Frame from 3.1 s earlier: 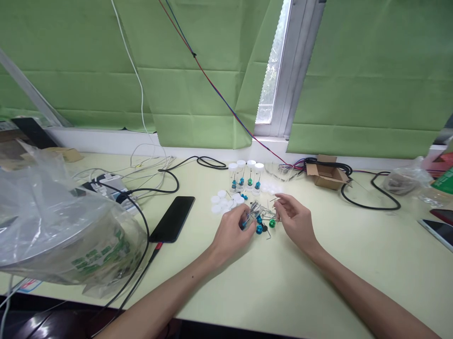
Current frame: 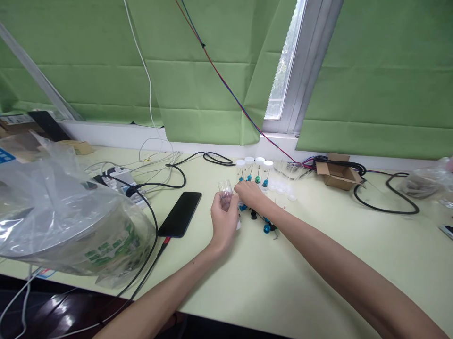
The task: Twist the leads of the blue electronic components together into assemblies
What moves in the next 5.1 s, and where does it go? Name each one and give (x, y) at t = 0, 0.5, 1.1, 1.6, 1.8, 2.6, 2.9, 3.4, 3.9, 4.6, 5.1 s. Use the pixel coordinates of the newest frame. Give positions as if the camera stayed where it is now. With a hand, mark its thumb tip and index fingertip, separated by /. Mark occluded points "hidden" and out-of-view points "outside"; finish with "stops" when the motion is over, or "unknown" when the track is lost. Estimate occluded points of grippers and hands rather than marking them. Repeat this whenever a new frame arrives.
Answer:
clear plastic vial with blue component: (226, 198) (228, 199) (228, 199) (244, 210) (247, 214) (251, 216) (249, 216) (232, 203) (235, 205) (238, 207) (246, 214)
left hand: (238, 194)/(234, 199) (239, 195)/(235, 201) (240, 195)/(235, 201) (249, 193)/(251, 199) (240, 189)/(257, 201) (247, 193)/(261, 206) (245, 191)/(260, 205) (224, 186)/(236, 195) (228, 187)/(238, 197) (229, 189)/(241, 197) (245, 195)/(252, 201)
right hand: (240, 192)/(239, 194) (241, 193)/(240, 195) (247, 188)/(246, 193) (268, 175)/(268, 181) (274, 171)/(276, 177) (264, 188)/(267, 195) (260, 181)/(262, 187) (251, 194)/(245, 192) (250, 199)/(248, 197) (249, 190)/(242, 186) (253, 180)/(247, 177)

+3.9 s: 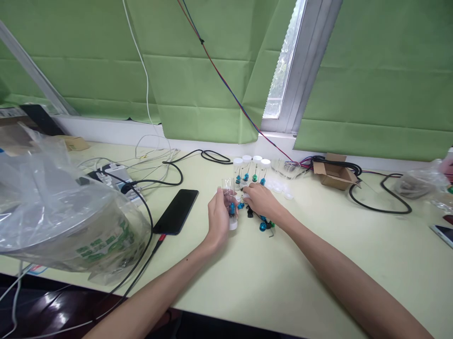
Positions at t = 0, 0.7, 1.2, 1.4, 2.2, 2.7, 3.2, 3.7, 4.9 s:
clear plastic vial with blue component: (231, 203) (234, 205) (242, 213) (243, 212) (246, 217) (245, 220) (246, 221) (247, 220) (250, 202)
white vial cap: hidden (248, 191) (250, 183) (250, 183) (251, 189) (253, 192) hidden hidden (262, 180)
left hand: (224, 185)/(234, 195) (225, 187)/(237, 195) (241, 193)/(249, 199) (243, 194)/(249, 201) (247, 195)/(250, 208) (248, 196)/(251, 214) (250, 198)/(252, 222) (248, 199)/(251, 224) (256, 204)/(252, 199)
right hand: (246, 198)/(245, 196) (246, 189)/(239, 184) (249, 179)/(244, 175) (249, 184)/(243, 179) (246, 189)/(253, 195) (246, 190)/(256, 199) (250, 194)/(260, 199) (250, 193)/(258, 202) (250, 176)/(261, 188)

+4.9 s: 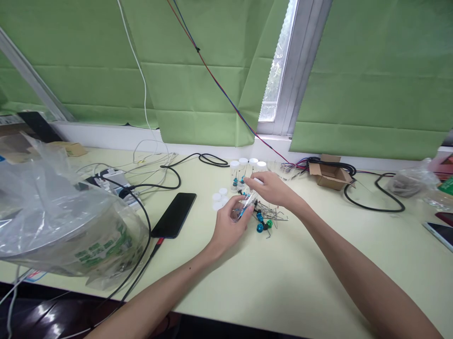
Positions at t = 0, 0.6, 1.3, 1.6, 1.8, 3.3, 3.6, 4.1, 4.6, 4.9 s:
clear plastic vial with blue component: (247, 204) (247, 202) (248, 204) (248, 204) (248, 204) (234, 178) (227, 180) stops
white vial cap: (258, 183) (255, 184) (254, 186) (254, 186) (255, 186) (235, 166) (225, 170) stops
left hand: (253, 206)/(249, 201) (250, 206)/(248, 204) (250, 207)/(249, 205) (251, 207)/(249, 206) (251, 206)/(249, 204) (233, 202)/(233, 205) (236, 202)/(234, 212) (236, 202)/(233, 209) (236, 202)/(234, 203) (236, 202)/(234, 203)
right hand: (246, 178)/(257, 190) (247, 186)/(253, 193) (249, 187)/(254, 194) (250, 186)/(255, 194) (250, 187)/(255, 193) (232, 175)/(228, 164) (225, 177)/(220, 167) (225, 177)/(221, 170) (228, 172)/(222, 167) (227, 173)/(219, 164)

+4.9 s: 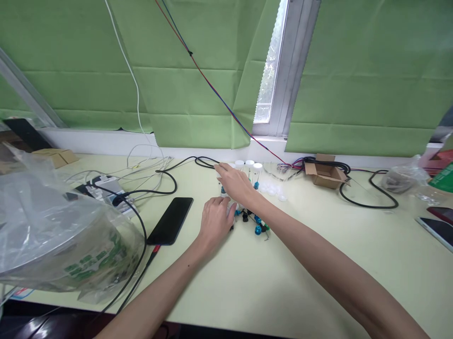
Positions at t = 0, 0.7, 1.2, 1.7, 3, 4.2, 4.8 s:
left hand: (233, 205)/(232, 206) (230, 201)/(227, 205) (225, 200)/(224, 205) (246, 212)/(238, 229) (248, 210)/(242, 203) (245, 212)/(248, 211) (244, 211)/(247, 211)
right hand: (224, 176)/(215, 168) (273, 171)/(271, 162) (285, 172)/(290, 165) (286, 173)/(288, 167) (254, 184)/(253, 178) (264, 192)/(268, 183) (263, 195)/(268, 183)

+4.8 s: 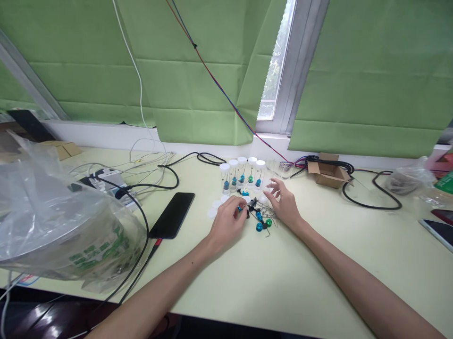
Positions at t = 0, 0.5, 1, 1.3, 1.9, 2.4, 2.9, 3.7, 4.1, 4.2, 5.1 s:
blue component with lead: (259, 227) (259, 227) (259, 225) (257, 224) (248, 211) (249, 212) (248, 212) (249, 212) (248, 211) (248, 211) (244, 208)
left hand: (245, 207)/(248, 208) (256, 218)/(258, 215) (261, 228)/(259, 233) (259, 227)/(258, 231) (252, 212)/(253, 210) (253, 212)/(255, 210) (254, 212)/(255, 210) (252, 213)/(255, 211) (252, 213)/(255, 211) (252, 213)/(255, 211) (247, 210)/(252, 208)
right hand: (265, 192)/(270, 180) (263, 202)/(262, 209) (264, 200)/(262, 206) (266, 198)/(264, 206) (266, 206)/(263, 209) (265, 212)/(262, 215) (266, 210)/(263, 215) (267, 204)/(264, 208) (268, 203)/(265, 206) (268, 202)/(265, 206) (268, 198)/(267, 204)

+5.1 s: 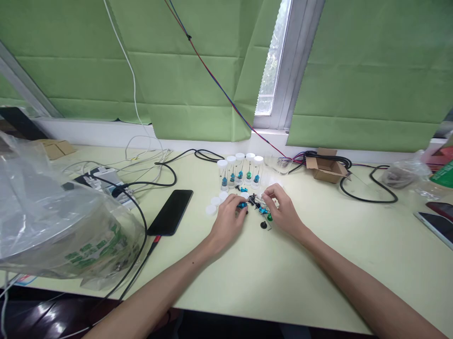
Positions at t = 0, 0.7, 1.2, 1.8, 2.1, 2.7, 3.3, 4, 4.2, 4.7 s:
left hand: (245, 206)/(250, 204) (242, 205)/(248, 201) (243, 205)/(248, 202) (243, 208)/(250, 206) (245, 208)/(252, 207) (253, 211)/(257, 206) (256, 210)/(258, 208) (257, 207)/(255, 207) (254, 204)/(252, 206) (252, 201)/(249, 202)

